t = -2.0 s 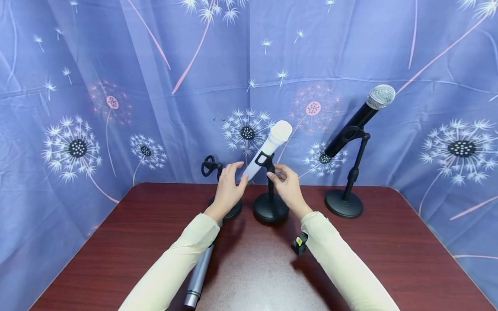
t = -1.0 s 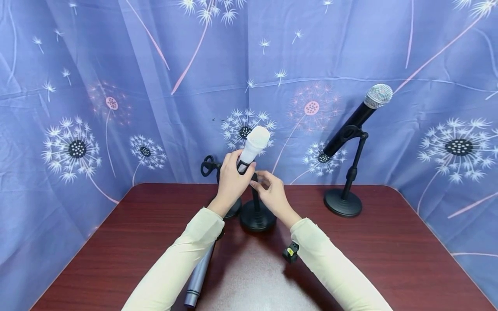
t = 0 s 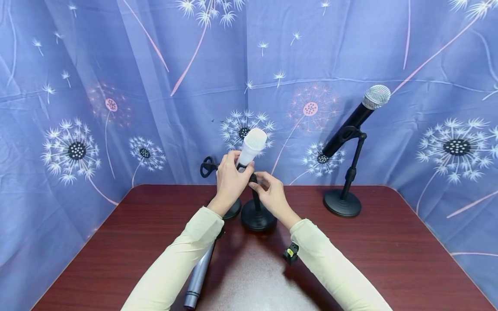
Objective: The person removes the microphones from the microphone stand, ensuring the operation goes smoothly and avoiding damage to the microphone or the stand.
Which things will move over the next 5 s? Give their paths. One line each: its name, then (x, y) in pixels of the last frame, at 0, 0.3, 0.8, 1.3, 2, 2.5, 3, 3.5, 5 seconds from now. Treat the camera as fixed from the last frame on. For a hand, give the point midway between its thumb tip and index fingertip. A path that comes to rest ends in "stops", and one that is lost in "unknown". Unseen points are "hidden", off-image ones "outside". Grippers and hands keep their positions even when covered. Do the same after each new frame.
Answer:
white microphone: (245, 159) (245, 159) (244, 160) (243, 162) (243, 163) (241, 165) (236, 172) (235, 185) (227, 235)
black desktop microphone stand: (256, 198) (256, 198) (256, 197) (257, 197) (257, 197) (260, 198) (266, 194) (265, 193) (260, 189)
left hand: (251, 158) (250, 159) (250, 159) (249, 160) (247, 157) (246, 156) (243, 165) (240, 175) (234, 220)
right hand: (253, 180) (252, 181) (253, 181) (253, 181) (256, 181) (257, 181) (266, 177) (265, 176) (261, 172)

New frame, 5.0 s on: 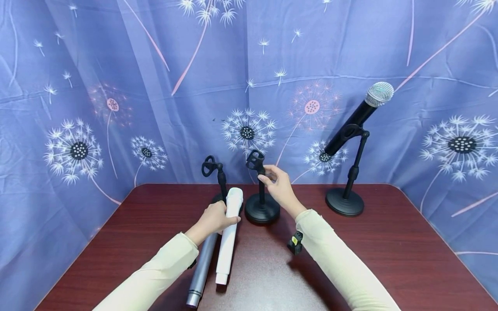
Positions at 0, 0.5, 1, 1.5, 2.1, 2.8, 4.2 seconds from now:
white microphone: (229, 234) (227, 245) (225, 252) (223, 256) stops
left hand: (236, 219) (235, 229) (234, 237) (235, 240) (235, 235) (232, 231) (240, 218)

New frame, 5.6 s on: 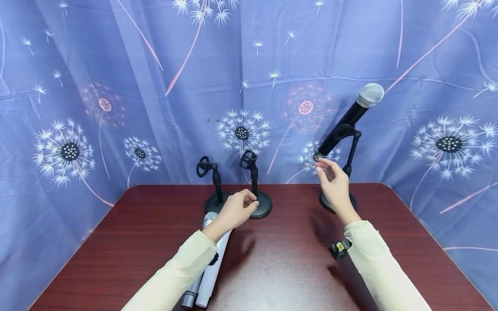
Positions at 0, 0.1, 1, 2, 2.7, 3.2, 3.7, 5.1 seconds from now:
black microphone with silver mesh head: (350, 119) (350, 119) (350, 119) (347, 120) (327, 119) (307, 123) (291, 131) (278, 137)
black telescoping microphone stand: (348, 168) (348, 168) (348, 168) (344, 170) (327, 172) (315, 177) (305, 182) (295, 187)
left hand: (260, 202) (264, 198) (289, 172) (300, 160) (299, 152) (296, 139) (293, 133) (286, 139)
right hand: (321, 164) (328, 163) (353, 167) (347, 171) (329, 173) (316, 178) (306, 183) (295, 189)

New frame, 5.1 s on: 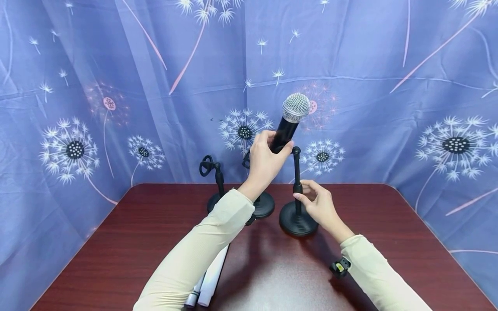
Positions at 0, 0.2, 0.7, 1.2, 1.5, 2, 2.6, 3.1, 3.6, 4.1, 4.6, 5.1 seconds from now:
black microphone with silver mesh head: (282, 136) (280, 137) (276, 139) (274, 142) (270, 143) (269, 156) (262, 179) (258, 195) (251, 211) (244, 227) (240, 240) (237, 251)
black telescoping microphone stand: (298, 187) (297, 187) (297, 187) (297, 186) (300, 185) (300, 181) (300, 180) (302, 178) (302, 176) (299, 176) stops
left hand: (289, 139) (288, 139) (284, 140) (281, 139) (277, 139) (271, 149) (267, 170) (263, 183) (257, 200) (252, 215) (249, 228) (246, 242)
right hand: (298, 189) (297, 189) (297, 189) (298, 188) (300, 187) (300, 182) (301, 181) (303, 179) (302, 177) (300, 178) stops

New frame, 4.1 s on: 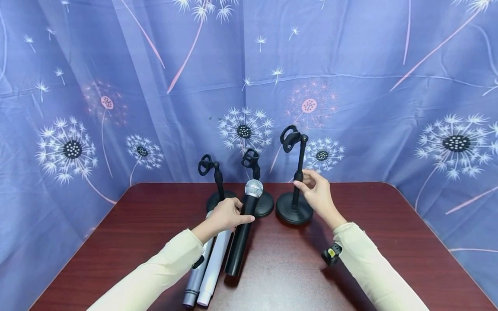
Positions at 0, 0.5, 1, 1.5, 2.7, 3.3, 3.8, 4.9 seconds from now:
black microphone with silver mesh head: (244, 226) (239, 239) (237, 250) (237, 255) (233, 256) (235, 256) (241, 258) (241, 258)
left hand: (251, 215) (248, 228) (245, 242) (246, 244) (244, 238) (243, 233) (243, 226) (258, 187)

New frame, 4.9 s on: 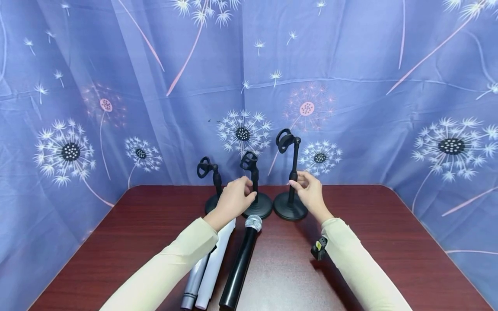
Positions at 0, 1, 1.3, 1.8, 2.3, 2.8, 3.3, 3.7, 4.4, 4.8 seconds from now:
black telescoping microphone stand: (293, 175) (294, 176) (293, 176) (294, 176) (294, 177) (293, 186) stops
left hand: (257, 189) (291, 128) (295, 130) (296, 136) (297, 138) (295, 158) (294, 158) (286, 163) (269, 182) (260, 202)

